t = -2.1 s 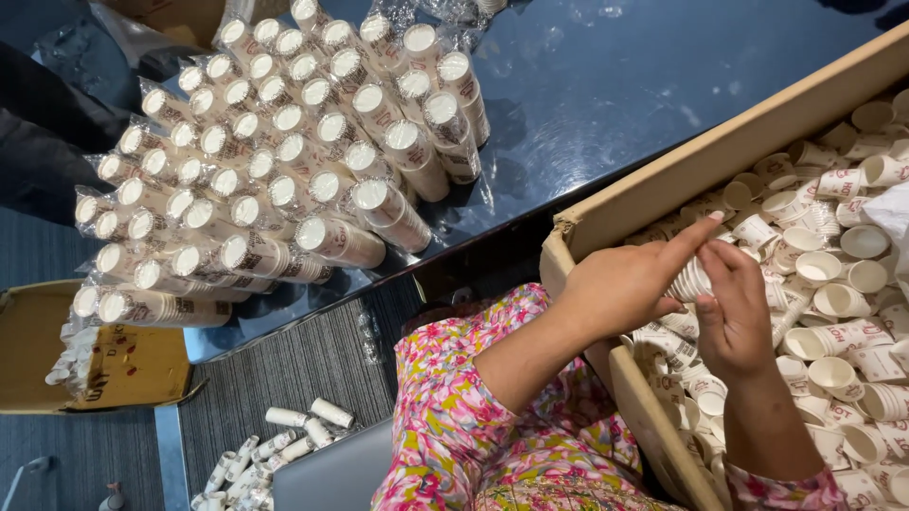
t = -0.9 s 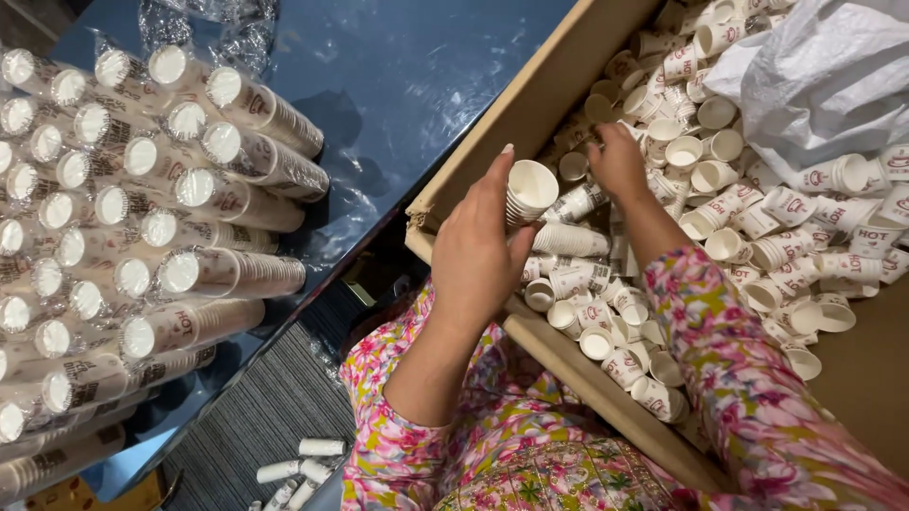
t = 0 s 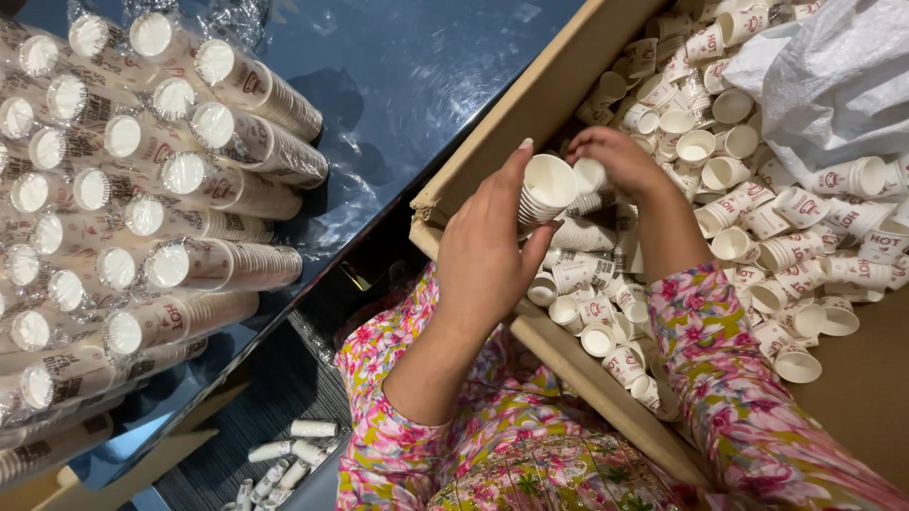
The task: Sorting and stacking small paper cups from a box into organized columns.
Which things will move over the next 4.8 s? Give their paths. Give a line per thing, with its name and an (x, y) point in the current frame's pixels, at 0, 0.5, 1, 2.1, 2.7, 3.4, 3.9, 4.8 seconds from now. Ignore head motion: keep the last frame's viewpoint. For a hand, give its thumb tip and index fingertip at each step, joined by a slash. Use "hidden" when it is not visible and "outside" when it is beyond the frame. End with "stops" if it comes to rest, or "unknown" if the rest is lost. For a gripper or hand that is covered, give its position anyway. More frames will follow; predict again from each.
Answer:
stack of nested paper cups: (543, 193) (473, 187) (294, 471) outside outside outside outside outside
white paper cup with red print: (589, 173) (562, 147) (349, 361) outside (270, 491) (298, 508) outside outside
small white paper cup: hidden hidden (413, 381) hidden outside outside outside outside
left hand: (550, 231)/(523, 144) (507, 219)/(483, 174) (353, 476)/(270, 469) outside outside outside outside outside
right hand: (580, 149)/(572, 152) (571, 158)/(570, 139) (400, 373)/(381, 360) outside (296, 491)/(284, 485) (291, 498)/(284, 507) outside outside

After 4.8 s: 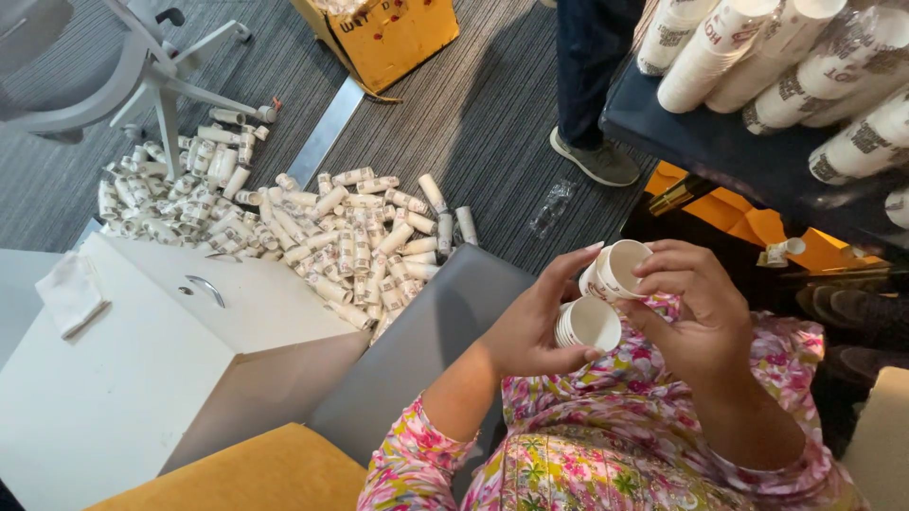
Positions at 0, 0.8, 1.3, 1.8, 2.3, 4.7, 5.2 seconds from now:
stack of nested paper cups: (585, 325) (581, 319) (556, 273) (579, 279) (579, 280) outside outside
white paper cup with red print: (622, 268) (618, 254) (635, 258) (601, 273) (584, 275) hidden hidden
small white paper cup: (595, 281) (620, 289) (636, 294) (632, 300) (629, 305) hidden hidden
left hand: (597, 354)/(594, 249) (587, 338)/(576, 236) (581, 302)/(553, 236) (587, 311)/(580, 244) (588, 304)/(591, 253) outside outside
right hand: (618, 303)/(638, 288) (628, 280)/(632, 253) (662, 278)/(659, 260) (607, 308)/(603, 284) (623, 319)/(616, 293) outside outside

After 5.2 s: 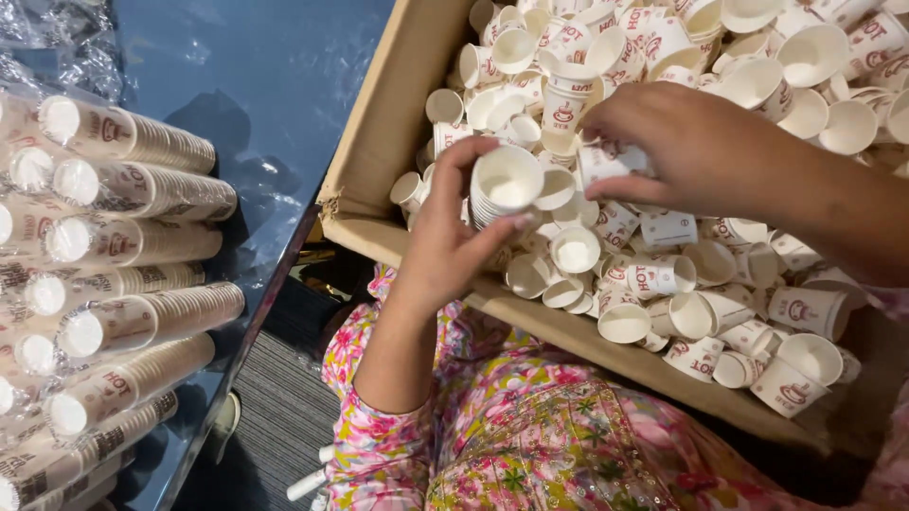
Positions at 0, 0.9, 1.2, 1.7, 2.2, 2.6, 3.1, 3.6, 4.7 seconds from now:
stack of nested paper cups: (504, 187) (522, 161) (545, 166) (549, 166) (518, 162) (533, 173) (509, 156) (545, 183) (522, 161)
white paper cup with red print: (611, 168) (585, 136) (672, 95) (655, 97) (527, 141) hidden hidden hidden hidden
white paper cup with red print: hidden hidden hidden hidden hidden (607, 113) (512, 135) hidden hidden
white paper cup with red print: hidden hidden hidden hidden hidden hidden hidden (617, 130) (529, 140)
left hand: (523, 221)/(488, 144) (546, 192)/(498, 115) (563, 195)/(536, 126) (561, 205)/(531, 122) (546, 188)/(496, 115) (553, 206)/(521, 126) (534, 185)/(498, 113) (571, 226)/(515, 107) (546, 202)/(494, 93)
right hand: (594, 199)/(591, 135) (586, 119)/(583, 97) (713, 65)/(708, 59) (685, 67)/(669, 47) (596, 183)/(567, 161) (639, 84)/(639, 64) (615, 218)/(573, 196) (614, 168)/(601, 88) (610, 156)/(594, 142)

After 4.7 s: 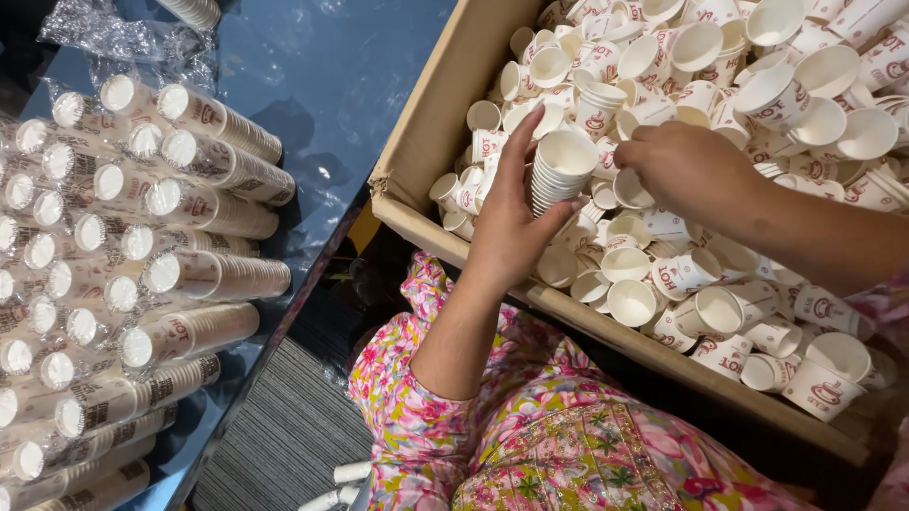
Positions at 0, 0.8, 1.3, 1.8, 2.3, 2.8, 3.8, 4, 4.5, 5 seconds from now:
stack of nested paper cups: (561, 170) (561, 165) (591, 185) (570, 159) (565, 169) (567, 168) (555, 158) (555, 156) (562, 165) (579, 177)
white paper cup with red print: (633, 187) (635, 176) (603, 160) hidden hidden hidden hidden hidden hidden hidden
white paper cup with red print: hidden hidden hidden hidden (672, 62) (571, 140) hidden hidden hidden hidden
white paper cup with red print: hidden hidden hidden hidden hidden hidden (609, 262) (615, 266) (664, 65) (587, 150)
left hand: (581, 209)/(539, 109) (582, 198)/(550, 114) (603, 225)/(586, 137) (594, 193)/(559, 117) (586, 204)/(544, 106) (591, 201)/(552, 121) (581, 193)/(536, 111) (582, 188)/(530, 110) (584, 206)/(542, 106) (594, 224)/(556, 101)
right hand: (646, 180)/(631, 166) (653, 200)/(631, 191) (650, 157)/(614, 134) (639, 195)/(616, 145) (665, 116)/(683, 39) (620, 149)/(619, 106) (645, 277)/(585, 234) (639, 282)/(602, 236) (666, 105)/(691, 21) (609, 172)/(575, 109)

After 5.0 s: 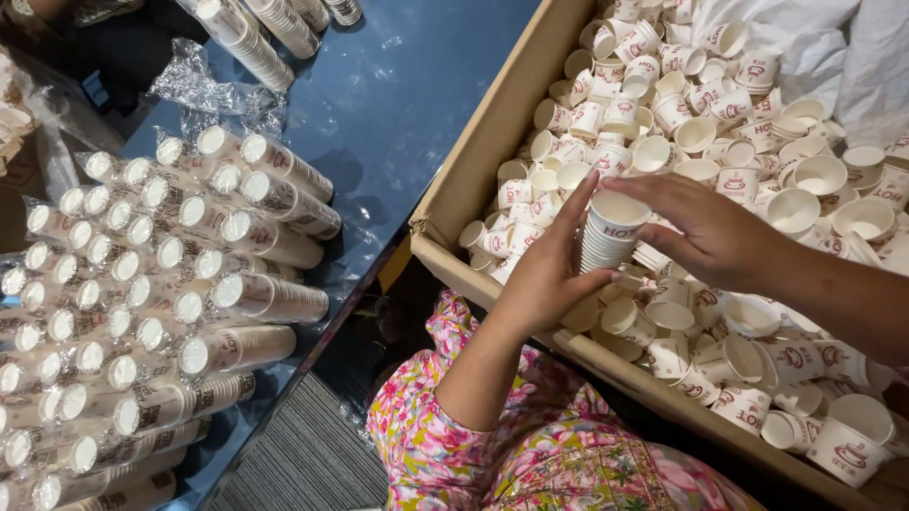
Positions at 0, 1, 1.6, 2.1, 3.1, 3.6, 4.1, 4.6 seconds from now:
stack of nested paper cups: (608, 238) (665, 219) (644, 195) (668, 168) (703, 197) (688, 207) (700, 241) (698, 230)
clear plastic sleeve: hidden (258, 117) (317, 74) (366, 226) (535, 317) (534, 361) (541, 339) (552, 315)
left hand: (620, 283)/(591, 172) (329, 94)/(288, 114) (342, 131)/(321, 116) (397, 246)/(312, 196) (539, 334)/(516, 264) (543, 365)/(532, 266) (544, 335)/(540, 265) (540, 329)/(533, 267)
right hand: (636, 237)/(607, 179) (669, 264)/(692, 153) (654, 231)/(671, 123) (674, 212)/(706, 105) (654, 267)/(728, 169) (664, 282)/(789, 158) (642, 300)/(657, 247) (655, 302)/(701, 190)

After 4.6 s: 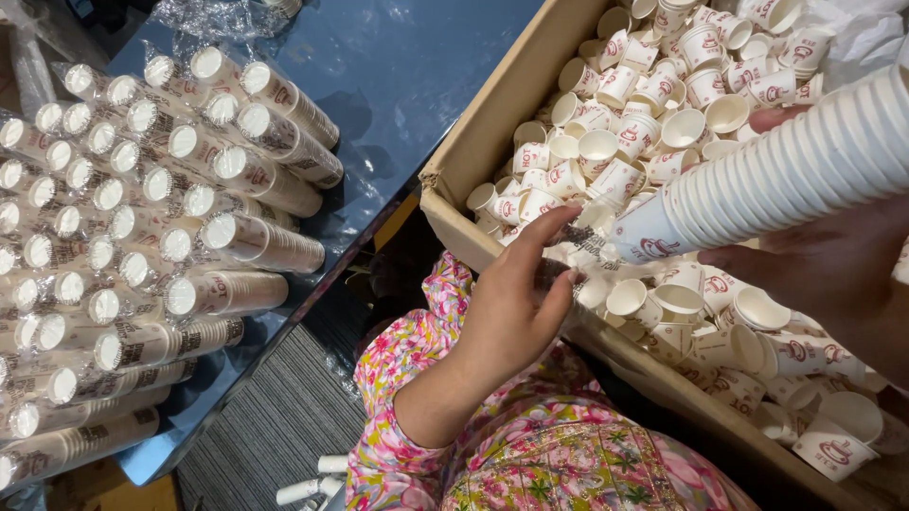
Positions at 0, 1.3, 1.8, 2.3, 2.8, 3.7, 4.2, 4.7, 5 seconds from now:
stack of nested paper cups: (767, 173) (743, 178) (696, 189) (694, 189) (646, 229) (589, 281) (375, 375) (357, 405) (346, 401)
clear plastic sleeve: (585, 263) (588, 292) (584, 293) (585, 297) (581, 319) (561, 302) (366, 379) (390, 440) (390, 431)
left hand: (570, 277)/(570, 208) (609, 302)/(598, 242) (613, 305)/(598, 233) (622, 301)/(599, 228) (626, 310)/(578, 200) (623, 335)/(537, 238) (453, 389)/(306, 384) (319, 415)/(334, 365) (293, 421)/(311, 370)
right hand: (701, 254)/(780, 125) (707, 256)/(856, 110) (682, 261)/(786, 107) (678, 263)/(785, 117) (667, 290)/(696, 178) (626, 315)/(607, 285) (407, 381)/(342, 348) (408, 397)/(340, 407) (386, 387)/(339, 353)

